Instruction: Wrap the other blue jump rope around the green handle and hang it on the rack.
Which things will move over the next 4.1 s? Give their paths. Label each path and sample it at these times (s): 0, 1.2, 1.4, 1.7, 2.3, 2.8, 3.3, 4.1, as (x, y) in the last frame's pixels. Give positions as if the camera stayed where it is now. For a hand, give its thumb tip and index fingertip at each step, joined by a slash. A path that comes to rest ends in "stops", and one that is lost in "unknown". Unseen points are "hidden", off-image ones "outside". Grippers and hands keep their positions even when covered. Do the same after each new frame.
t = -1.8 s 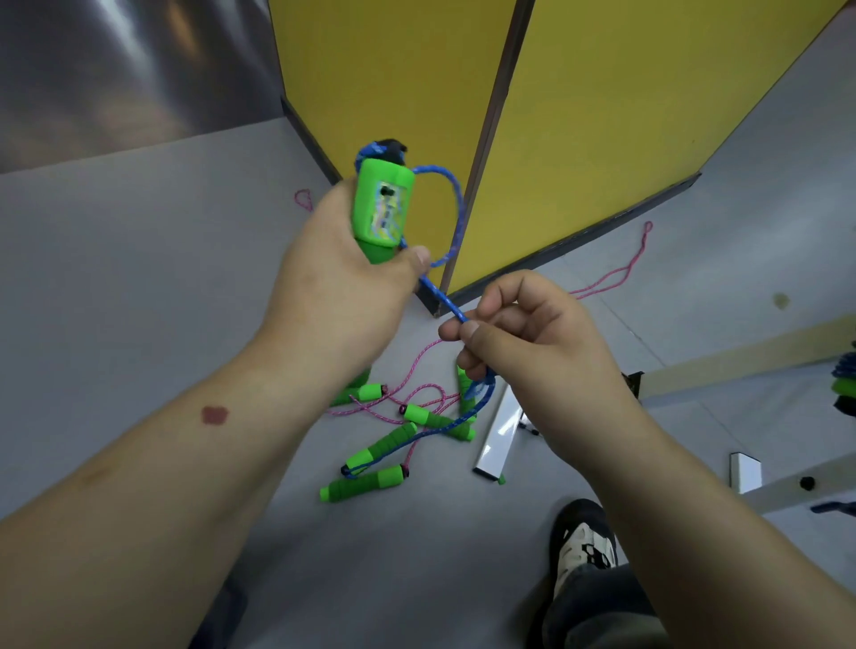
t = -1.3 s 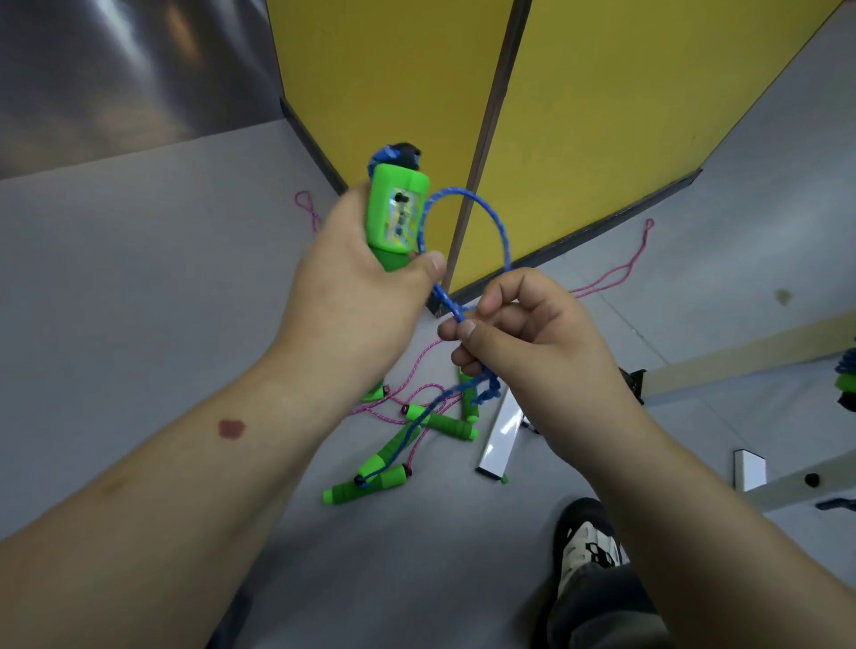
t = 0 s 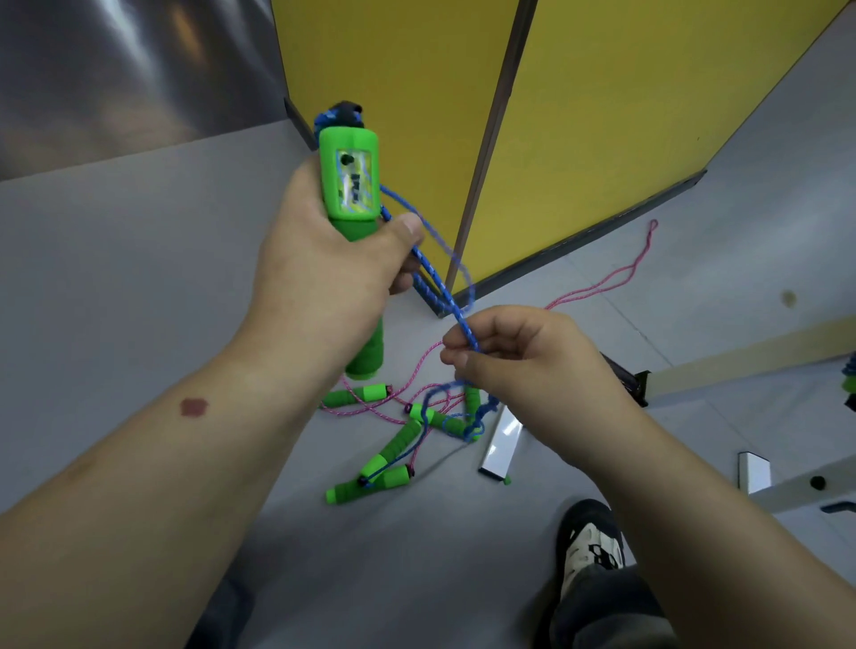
blue jump rope with green handles: (354, 230) (416, 266) (374, 236) (422, 272) (398, 256) (410, 260) (374, 245) (398, 263)
left hand: (416, 217)/(380, 187) (469, 258)/(446, 208) (434, 222)/(399, 176) (476, 262)/(461, 206) (455, 242)/(428, 197) (464, 251)/(444, 196) (436, 231)/(405, 192) (453, 251)/(423, 217)
right hand: (459, 357)/(445, 341) (466, 320)/(447, 325) (462, 325)/(450, 333) (464, 310)/(452, 334) (478, 309)/(452, 315) (466, 310)/(456, 329) (476, 302)/(463, 322) (467, 299)/(451, 318)

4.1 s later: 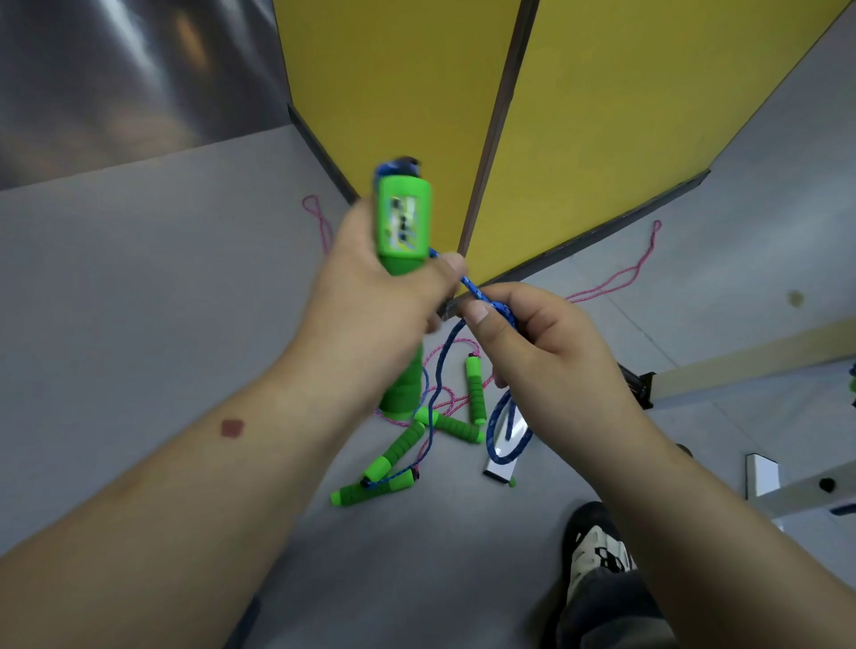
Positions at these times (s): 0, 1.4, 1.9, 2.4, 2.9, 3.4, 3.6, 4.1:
blue jump rope with green handles: (403, 266) (424, 281) (382, 252) (385, 260) (345, 256) (417, 284) (431, 293) (405, 282)
left hand: (457, 254)/(427, 220) (480, 276)/(471, 245) (422, 241)/(414, 208) (429, 254)/(417, 222) (377, 225)/(357, 204) (468, 259)/(453, 224) (485, 271)/(473, 237) (469, 252)/(440, 218)
right hand: (472, 302)/(456, 320) (509, 285)/(493, 275) (549, 263)/(531, 251) (556, 271)/(561, 235) (539, 302)/(549, 258) (464, 302)/(449, 307) (487, 295)/(473, 316) (466, 313)/(448, 336)

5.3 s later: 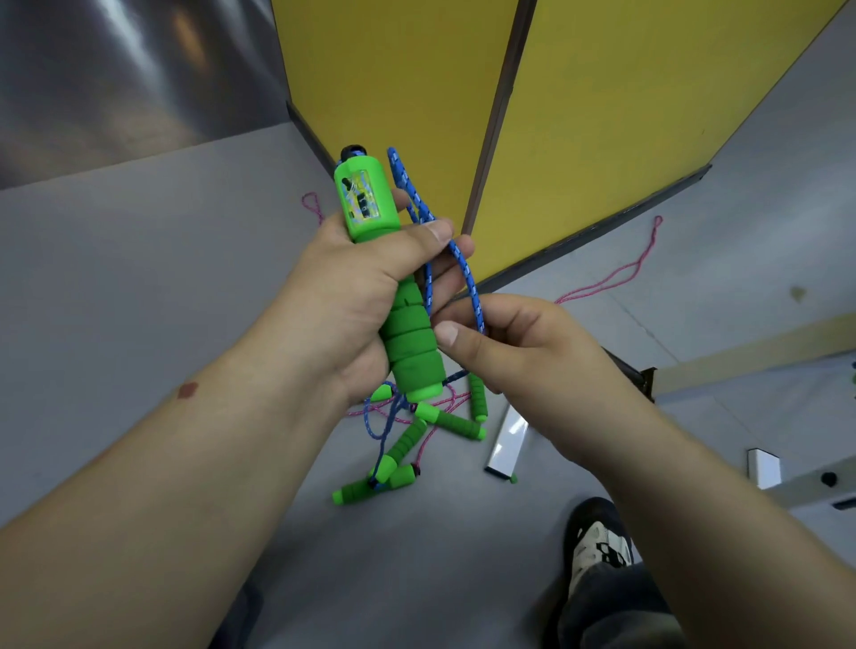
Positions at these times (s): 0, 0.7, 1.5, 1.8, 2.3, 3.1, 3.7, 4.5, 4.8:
blue jump rope with green handles: (392, 274) (440, 308) (428, 290) (394, 265) (427, 284) (405, 270) (423, 285) (453, 322) (426, 315)
left hand: (449, 225)/(419, 197) (501, 309)/(489, 256) (495, 288)/(473, 225) (454, 228)/(422, 185) (494, 274)/(475, 219) (469, 241)/(443, 195) (493, 267)/(463, 231) (510, 300)/(492, 243) (463, 243)/(431, 204)
right hand: (446, 331)/(432, 340) (513, 263)/(488, 275) (514, 259)/(492, 275) (475, 301)/(459, 310) (503, 265)/(485, 276) (481, 296)/(466, 302) (504, 269)/(488, 287) (511, 260)/(492, 272) (448, 334)/(447, 323)

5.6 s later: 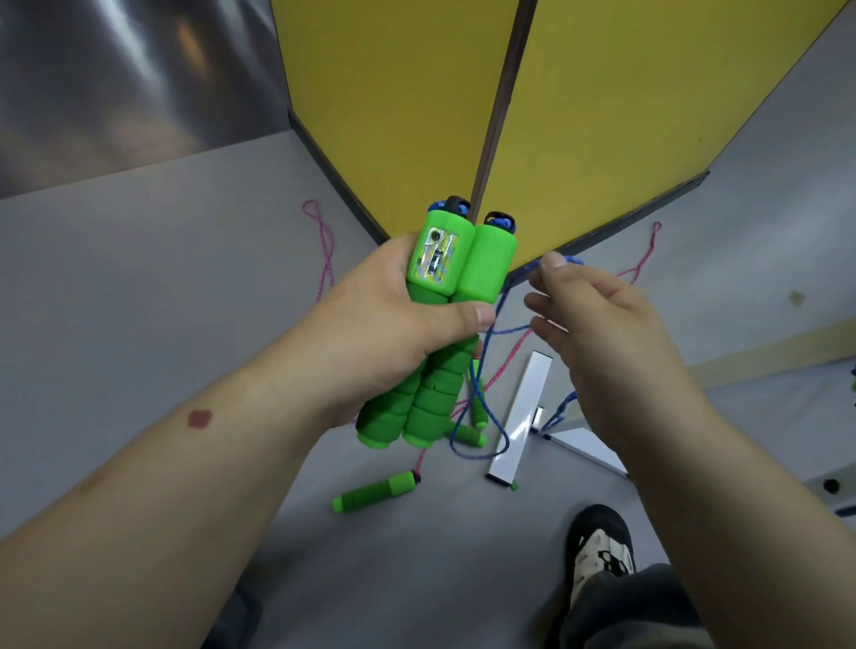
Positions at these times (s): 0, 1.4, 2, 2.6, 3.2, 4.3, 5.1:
blue jump rope with green handles: (439, 328) (483, 337) (478, 343) (430, 297) (441, 418) (428, 405) (431, 319)
left hand: (489, 321)/(468, 279) (487, 384)/(474, 283) (511, 383)/(476, 308) (467, 310)/(433, 313) (433, 443)/(436, 430) (440, 429)/(435, 405) (428, 354)/(445, 304)
right hand: (546, 253)/(522, 286) (543, 234)/(550, 308) (539, 241)/(544, 307) (484, 320)/(489, 348) (507, 307)/(522, 347) (489, 348)/(504, 364) (513, 315)/(500, 344)

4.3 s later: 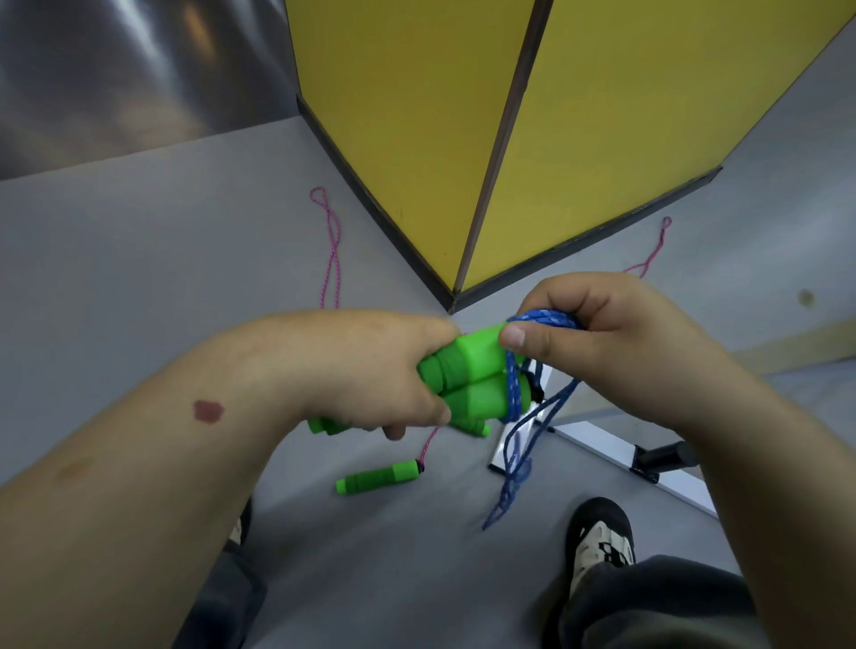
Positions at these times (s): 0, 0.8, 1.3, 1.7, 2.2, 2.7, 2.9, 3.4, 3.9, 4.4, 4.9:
blue jump rope with green handles: (441, 388) (445, 303) (452, 312) (444, 332) (458, 335) (452, 357) (454, 361) (463, 361) (484, 323) (492, 326) (472, 276)
left hand: (452, 413)/(447, 388) (444, 336)/(461, 287) (435, 342)/(466, 292) (418, 360)/(474, 304) (457, 378)/(501, 325) (473, 382)/(501, 342) (477, 385)/(505, 344) (482, 389)/(504, 341) (517, 361)/(491, 241) (543, 359)/(486, 279) (537, 282)/(481, 302)
right hand: (506, 331)/(520, 349) (527, 301)/(513, 330) (503, 281)/(512, 242) (507, 288)/(496, 277) (545, 240)/(502, 232) (526, 255)/(500, 284) (524, 252)/(502, 282) (532, 240)/(511, 281) (566, 217)/(550, 276) (574, 223)/(570, 288) (566, 236)/(531, 287)

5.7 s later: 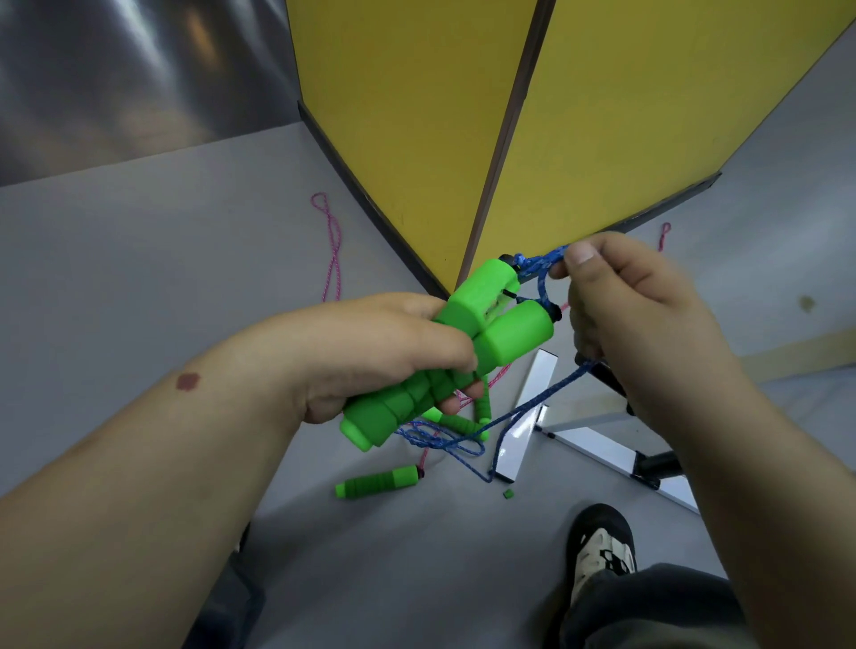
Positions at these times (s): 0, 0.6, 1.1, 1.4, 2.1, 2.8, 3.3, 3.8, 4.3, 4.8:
blue jump rope with green handles: (448, 355) (453, 364) (465, 371) (450, 334) (450, 422) (419, 360) (452, 406) (446, 340) (478, 297) (445, 300)
left hand: (471, 373)/(481, 370) (472, 364)/(506, 361) (510, 409)/(518, 380) (486, 356)/(504, 347) (460, 472)/(463, 442) (443, 387)/(427, 355) (460, 461)/(490, 415) (494, 351)/(494, 310) (485, 350)/(497, 305) (450, 336)/(453, 280)
right hand: (578, 244)/(554, 280) (594, 233)/(574, 262) (612, 227)/(593, 260) (533, 275)/(521, 320) (514, 304)/(527, 338) (498, 330)/(497, 360) (498, 322)/(507, 341) (531, 290)/(530, 313) (543, 248)/(557, 288) (514, 321)/(510, 346)

